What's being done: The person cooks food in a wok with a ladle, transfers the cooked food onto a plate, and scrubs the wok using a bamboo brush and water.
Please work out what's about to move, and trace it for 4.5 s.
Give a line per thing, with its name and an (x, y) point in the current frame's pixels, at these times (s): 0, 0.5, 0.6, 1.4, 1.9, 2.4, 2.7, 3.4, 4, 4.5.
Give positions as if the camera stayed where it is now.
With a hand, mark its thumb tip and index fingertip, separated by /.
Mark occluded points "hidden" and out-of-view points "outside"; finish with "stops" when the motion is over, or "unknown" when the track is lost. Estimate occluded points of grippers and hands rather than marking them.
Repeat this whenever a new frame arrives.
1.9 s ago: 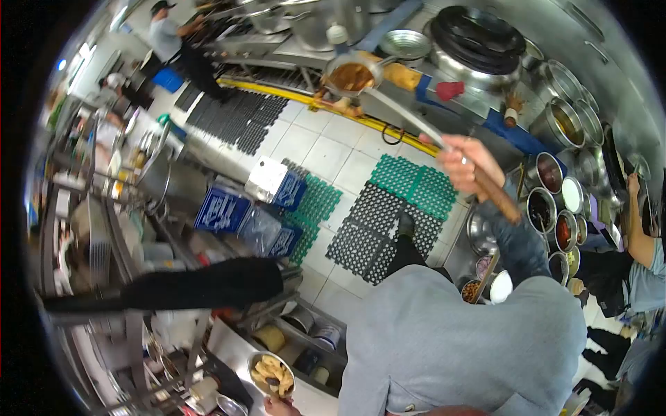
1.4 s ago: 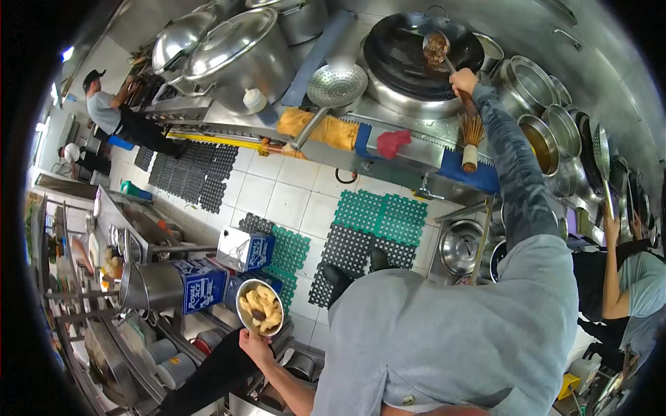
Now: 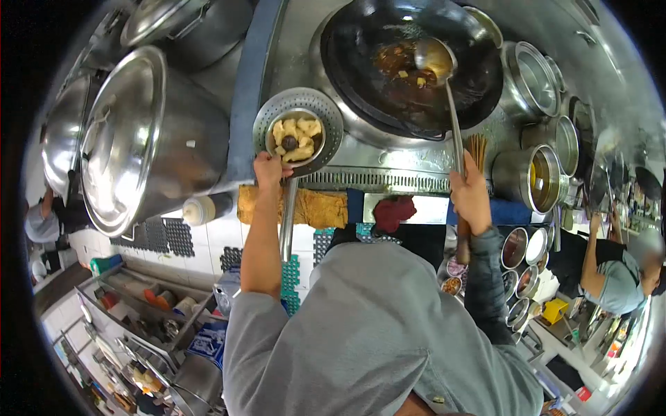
long metal ladle with wooden handle: (454, 120) (476, 122) (476, 131) (466, 149) (465, 151) (463, 144) (471, 132) (473, 120) (448, 134) (453, 111)
left hand: (278, 152)/(277, 158) (436, 152)/(437, 138) (443, 148)/(440, 141) (437, 146)/(430, 145) (437, 145)/(431, 143) (472, 210)/(475, 195) (476, 262)/(481, 251) (471, 275)/(471, 264) (417, 299)/(417, 287) (306, 206)/(304, 204)
right hand: (455, 168)/(460, 148) (472, 194)/(485, 171) (467, 200)/(482, 180) (464, 207)/(472, 187) (465, 207)/(474, 187) (470, 188)/(470, 166) (472, 172)/(472, 150) (471, 154)/(471, 134) (460, 165)/(454, 148) (454, 149)/(460, 134)

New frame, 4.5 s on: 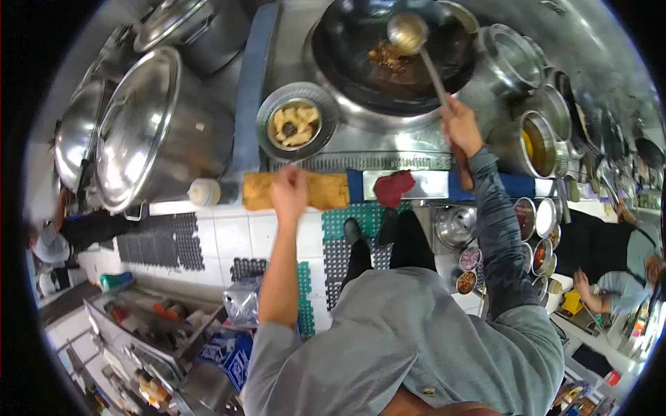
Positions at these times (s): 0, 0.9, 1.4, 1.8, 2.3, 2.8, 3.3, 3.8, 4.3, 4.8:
long metal ladle with wooden handle: (434, 77) (455, 97) (489, 103) (502, 112) (506, 101) (463, 61) hidden hidden hidden (471, 75)
small steel bowl: (295, 124) (292, 134) (362, 49) (381, 34) (406, 21) (390, 22) (349, 382) outside hidden hidden
golden food pieces: (295, 124) (286, 137) (349, 52) (373, 49) (388, 56) stops
left hand: (305, 175)/(303, 175) (265, 151)/(265, 154) (333, 47)/(329, 52) (372, 28)/(364, 25) (395, 21)/(391, 16) (383, 56)/(381, 54) (362, 384)/(360, 381) outside (371, 360)/(368, 357) (402, 199)/(384, 178)
right hand: (441, 110)/(445, 99) (456, 128)/(458, 111) (488, 153)/(495, 133) (507, 165)/(509, 145) (514, 153)/(515, 131) (484, 103)/(482, 92) (392, 250)/(376, 237) (385, 398)/(372, 399) (381, 381)/(376, 377) (482, 129)/(489, 110)

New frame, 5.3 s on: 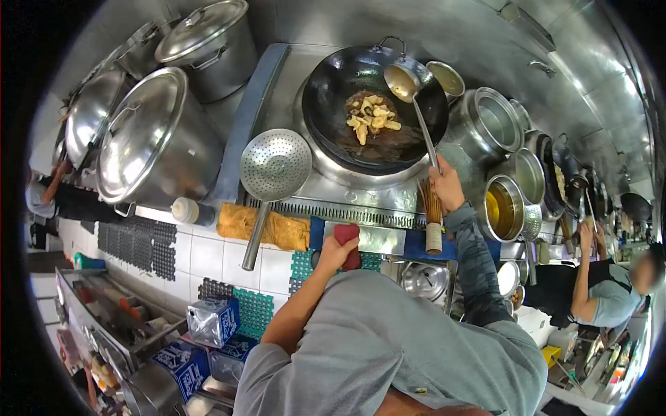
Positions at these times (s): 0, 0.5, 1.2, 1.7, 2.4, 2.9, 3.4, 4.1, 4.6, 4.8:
long metal ladle with wooden handle: (424, 127) (470, 107) (490, 96) (461, 200) (463, 200) (483, 198) (442, 166) (436, 150) (451, 179) (437, 153)
black wok: (375, 107) (375, 107) (375, 107) (375, 107) (370, 112) (367, 124) (370, 118) (369, 119) (369, 135) (370, 116)
red cloth: (348, 242) (335, 239) (348, 252) (346, 168) (353, 169) (361, 188) (363, 180) (357, 188) (367, 197) (357, 184)
golden food pieces: (371, 116) (371, 116) (371, 116) (371, 116) (365, 129) (367, 125) (378, 112) (378, 105) (381, 123) (383, 112)
left hand: (359, 238)/(351, 233) (343, 247)/(341, 240) (368, 253)/(365, 244) (340, 149)/(352, 157) (357, 165)/(359, 166) (371, 169)/(372, 170) (369, 174)/(372, 175) (365, 182)/(365, 182) (376, 180)/(379, 180) (365, 179)/(364, 178)
right hand: (433, 170)/(436, 153) (462, 149)/(472, 135) (487, 122)/(488, 111) (452, 233)/(462, 217) (458, 238)/(467, 220) (475, 243)/(484, 227) (470, 202)/(464, 183) (457, 184)/(453, 168) (480, 204)/(470, 188) (462, 185)/(455, 170)

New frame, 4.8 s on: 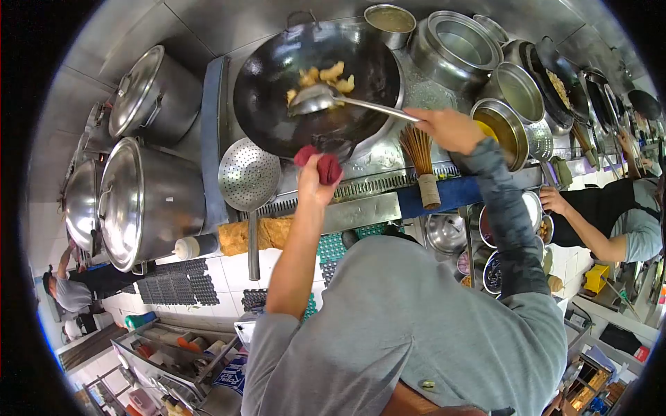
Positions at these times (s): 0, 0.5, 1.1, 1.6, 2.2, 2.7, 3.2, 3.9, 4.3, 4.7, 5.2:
long metal ladle with wooden handle: (375, 106) (397, 129) (387, 124) (374, 99) (376, 108) (391, 132) (385, 129) (393, 129) (377, 124) (453, 162) (512, 175)
black wok: (317, 89) (317, 100) (317, 92) (318, 98) (317, 90) (320, 111) (316, 87) (317, 113) (319, 122) (312, 102) (313, 93)
red cloth: (322, 164) (324, 169) (325, 171) (323, 193) (321, 165) (325, 179) (320, 170) (324, 168) (322, 208) (308, 184) (306, 167)
golden food pieces: (321, 82) (318, 92) (315, 74) (309, 59) (314, 84) (313, 104) (313, 59) (316, 99) (305, 68) (314, 107) (314, 100)
left hand: (320, 160)/(321, 158) (320, 155)/(323, 155) (326, 168)/(324, 167) (324, 184)/(325, 182) (320, 159)/(321, 158) (319, 162)/(323, 162) (320, 163)/(320, 161) (316, 149)/(323, 148) (324, 196)/(321, 192) (309, 171)/(305, 174) (308, 155)/(306, 157)
right hand: (424, 128)/(411, 114) (454, 149)/(439, 132) (439, 151)/(428, 134) (420, 133)/(410, 115) (425, 134)/(413, 117) (449, 147)/(434, 133) (436, 166)/(427, 146) (446, 145)/(434, 130) (411, 173)/(408, 154) (451, 225)/(461, 205) (498, 228)/(513, 208)

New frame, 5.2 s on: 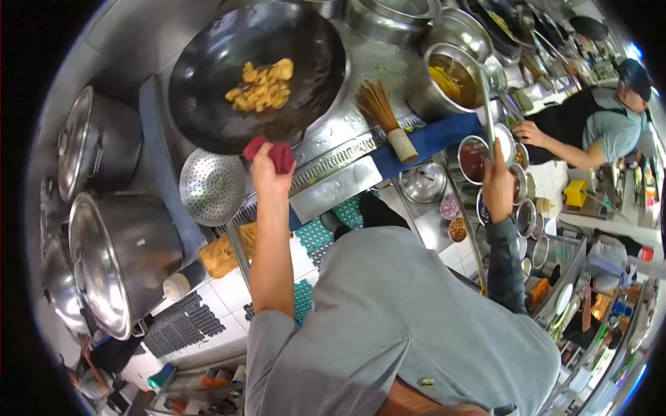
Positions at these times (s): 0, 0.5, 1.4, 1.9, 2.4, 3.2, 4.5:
long metal ladle with wooden handle: (487, 109) (367, 54) (324, 86) (359, 63) (315, 76) (367, 71) (451, 298)
black wok: (258, 78) (252, 79) (264, 84) (243, 67) (273, 64) (232, 52) (290, 81)
red cloth: (273, 155) (266, 130) (284, 175) (262, 122) (299, 154) (298, 117) (306, 218)
golden food pieces: (261, 85) (249, 77) (255, 51) (245, 66) (267, 41) (302, 39) (476, 202)
left hand: (272, 142)/(270, 144) (263, 117)/(267, 118) (285, 166)/(283, 163) (249, 109)/(252, 110) (298, 141)/(294, 145) (299, 107)/(295, 111) (311, 208)/(317, 213)
right hand: (487, 162)/(496, 140) (399, 122)/(400, 88) (386, 117)/(369, 94) (387, 112)/(381, 85) (338, 87)/(326, 91) (402, 83)/(389, 83) (445, 343)/(434, 323)

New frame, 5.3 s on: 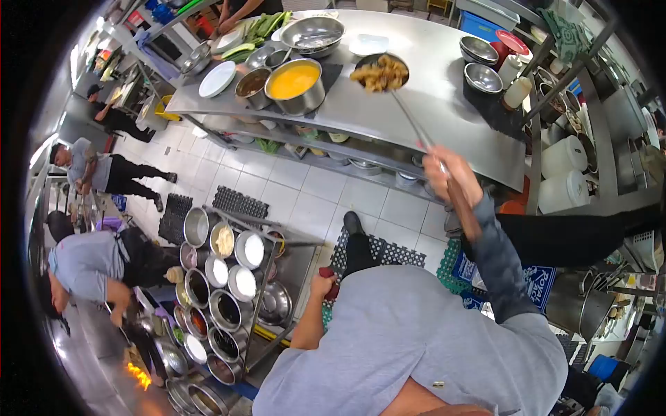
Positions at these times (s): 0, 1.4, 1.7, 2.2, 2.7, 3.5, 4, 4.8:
long metal ladle with wooden handle: (412, 121) (386, 51) (391, 43) (384, 53) (384, 55) (385, 51) (390, 49) (316, 268)
red cloth: (328, 282) (359, 106) (359, 105) (358, 104) (358, 103) (358, 105) (356, 106) (344, 332)
golden food pieces: (380, 74) (373, 46) (375, 42) (370, 47) stops
left hand: (337, 277)/(328, 279) (362, 109)/(358, 100) (363, 107)/(358, 99) (363, 107)/(359, 99) (362, 105)/(358, 97) (362, 108)/(357, 98) (360, 107)/(353, 101) (349, 327)/(346, 331)
right hand: (429, 151)/(421, 149) (387, 69)/(390, 66) (393, 59)/(394, 60) (388, 74)/(392, 69) (387, 79)/(394, 71) (388, 77)/(396, 65) (396, 77)/(402, 67) (397, 263)/(381, 254)

